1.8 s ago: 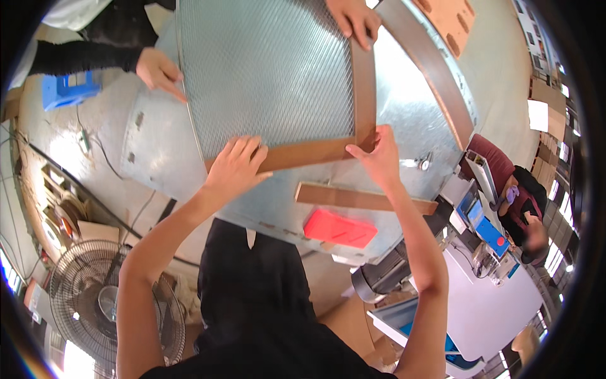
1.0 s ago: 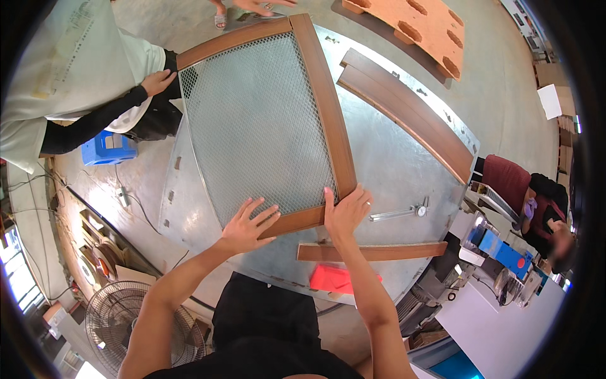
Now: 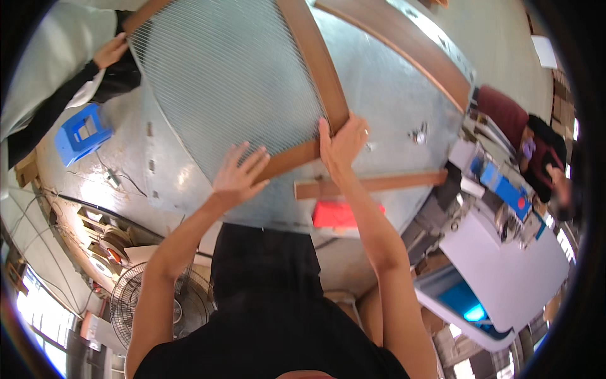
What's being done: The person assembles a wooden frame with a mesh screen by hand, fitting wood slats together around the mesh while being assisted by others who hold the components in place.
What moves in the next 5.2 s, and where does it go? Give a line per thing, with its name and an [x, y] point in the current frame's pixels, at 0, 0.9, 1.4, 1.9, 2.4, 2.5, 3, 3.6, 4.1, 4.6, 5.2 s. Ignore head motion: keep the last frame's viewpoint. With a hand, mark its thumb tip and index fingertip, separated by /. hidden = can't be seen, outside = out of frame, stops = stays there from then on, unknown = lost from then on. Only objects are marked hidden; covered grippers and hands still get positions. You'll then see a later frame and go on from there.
wooden frame with mesh screen: [235, 64] [236, 65] [231, 71] [248, 61] [246, 73] [246, 73] [246, 73] [246, 73] [231, 61] [243, 55] [246, 64]
brown wooden slat: [373, 184] [373, 184] [373, 184] [373, 184] [374, 179] [373, 181] [337, 199] [196, 146] [174, 145] [169, 130] [167, 134]
left hand: [268, 181]/[269, 156] [269, 178]/[270, 152] [271, 178]/[273, 151] [269, 173]/[270, 143] [299, 198]/[303, 174] [296, 196]/[300, 174] [249, 226]/[253, 209] [225, 181]/[199, 165] [181, 161]/[180, 150] [177, 136]/[170, 132] [176, 133]/[162, 129]
right hand: [327, 124]/[355, 112] [336, 141]/[354, 121] [335, 138]/[357, 121] [337, 136]/[359, 115] [399, 188]/[404, 169] [400, 189]/[404, 171] [396, 208]/[388, 187] [200, 149]/[176, 147] [251, 145]/[247, 127] [293, 141]/[299, 119] [339, 114]/[362, 97]

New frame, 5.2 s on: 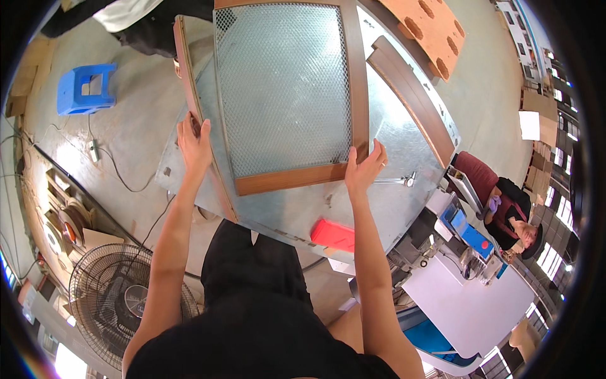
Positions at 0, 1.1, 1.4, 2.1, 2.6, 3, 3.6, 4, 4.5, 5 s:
wooden frame with mesh screen: [286, 85] [297, 80] [299, 83] [293, 79] [293, 79] [302, 87] [301, 84] [301, 85] [294, 78] [293, 78]
brown wooden slat: [197, 118] [205, 114] [209, 113] [201, 118] [201, 117] [206, 131] [192, 142] [190, 143] [193, 141] [189, 137]
left hand: [208, 121]/[192, 113] [216, 124]/[196, 114] [218, 124]/[199, 114] [207, 121]/[197, 113] [206, 120]/[196, 112] [219, 146]/[200, 128] [205, 169]/[188, 151] [228, 183]/[219, 168] [250, 191]/[234, 185] [245, 188]/[227, 180]
right hand: [353, 149]/[374, 139] [362, 147]/[376, 141] [364, 147]/[378, 141] [361, 144]/[375, 138] stops

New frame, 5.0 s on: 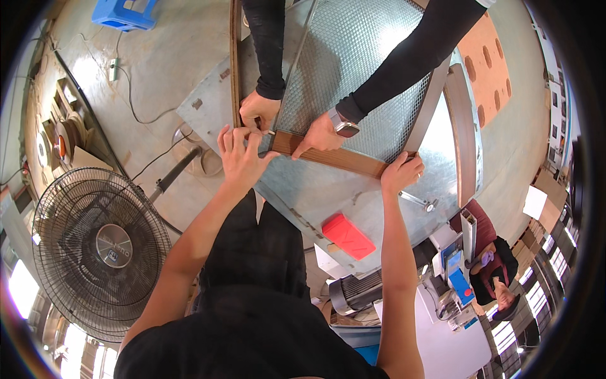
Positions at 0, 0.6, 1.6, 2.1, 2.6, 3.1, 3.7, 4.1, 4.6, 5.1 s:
wooden frame with mesh screen: [356, 63] [353, 62] [350, 65] [352, 65] [357, 65] [357, 65] [344, 81] stops
brown wooden slat: [235, 76] [235, 79] [233, 81] [233, 82] [237, 69] [247, 58] [252, 65] [255, 64] stops
left hand: [275, 153]/[261, 137] [273, 152]/[254, 137] [272, 151]/[254, 138] [273, 151]/[252, 135] [276, 152]/[267, 128] [251, 127]/[234, 98] [250, 156]/[257, 122] [254, 161]/[258, 127] [258, 161]/[258, 127] [260, 162]/[259, 130]

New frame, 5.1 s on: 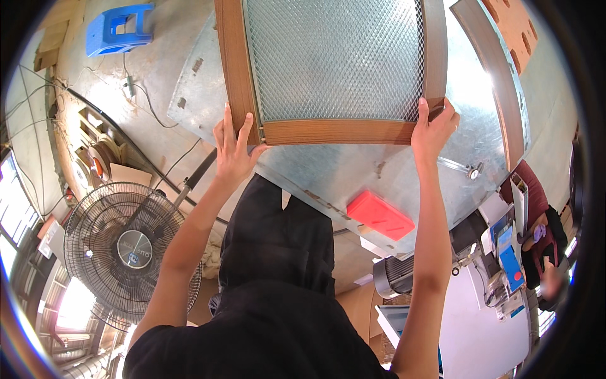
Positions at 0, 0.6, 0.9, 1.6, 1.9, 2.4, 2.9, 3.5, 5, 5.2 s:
wooden frame with mesh screen: [337, 33] [338, 38] [336, 45] [336, 52] [336, 53] [334, 52] [331, 35] [332, 29] [329, 68] [327, 66]
brown wooden slat: [235, 47] [235, 51] [233, 52] [225, 51] [224, 54] [223, 54] [221, 48] [238, 54] [229, 39] [230, 36]
left hand: [267, 145]/[252, 112] [273, 145]/[253, 114] [272, 145]/[250, 115] [266, 146]/[245, 116] [262, 144]/[245, 118] [265, 147]/[246, 118] [264, 157]/[245, 125] [274, 154]/[253, 124] [236, 88]/[235, 63] [239, 90]/[237, 65]
right hand: [422, 99]/[446, 98] [424, 99]/[447, 97] [423, 101]/[447, 97] [349, 147]/[351, 118] [349, 147]/[352, 116] [349, 146]/[351, 115] [353, 147]/[354, 121] [350, 144]/[355, 120] [293, 137]/[294, 130] [292, 138]/[292, 130]

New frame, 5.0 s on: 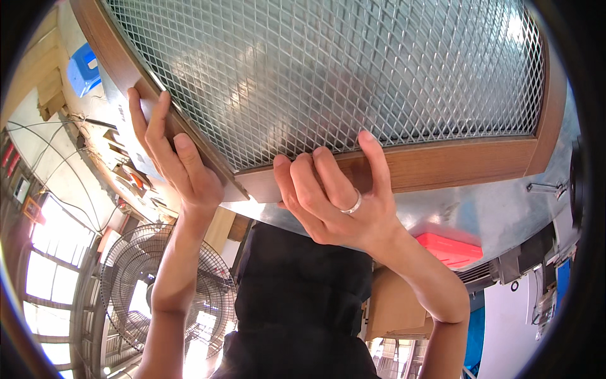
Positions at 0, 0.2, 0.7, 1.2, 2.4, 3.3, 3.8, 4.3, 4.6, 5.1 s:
wooden frame with mesh screen: [331, 28] [327, 23] [326, 6] [317, 12] [306, 10] [322, 5] [305, 20] outside outside outside
brown wooden slat: [123, 71] [119, 66] [110, 62] [111, 57] [109, 50] [106, 61] [117, 96] [102, 83] [105, 54] [84, 67]
left hand: [171, 136]/[158, 92] [173, 140]/[162, 95] [181, 135]/[169, 94] [185, 135]/[168, 93] [194, 145]/[178, 103] [190, 124]/[176, 86] [186, 116]/[167, 77] [264, 173]/[206, 116] [266, 175]/[233, 128] [252, 168]/[197, 107]
right hand: [295, 179]/[292, 168] [293, 184]/[288, 168] [288, 185]/[289, 160] [298, 186]/[289, 160] [295, 194]/[290, 168] [290, 176]/[288, 159] [289, 174]/[289, 159] [491, 160]/[551, 85] [491, 165]/[548, 101] [510, 112]/[543, 61]

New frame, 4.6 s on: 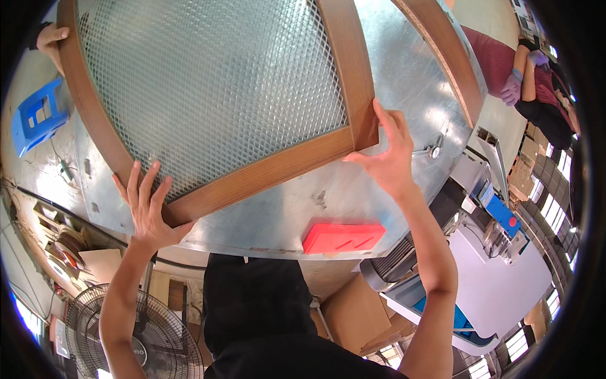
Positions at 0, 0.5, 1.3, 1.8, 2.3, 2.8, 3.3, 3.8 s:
wooden frame with mesh screen: [210, 71] [192, 34] [199, 28] [185, 39] [193, 41] stops
brown wooden slat: [91, 112] [81, 117] [76, 119] [88, 128] stops
left hand: [191, 213]/[169, 174] [182, 204]/[146, 161] [164, 162]/[129, 133] [124, 143]/[108, 120] [127, 142]/[116, 116] [124, 141]/[117, 116] [199, 138]/[187, 109] [198, 138]/[186, 110]
right hand: [348, 158]/[373, 96] [344, 118]/[370, 72] [326, 81]/[361, 63] [269, 125]/[263, 86] [229, 142]/[225, 98] [230, 148]/[227, 98] [228, 121]/[234, 80] [217, 119]/[232, 78]

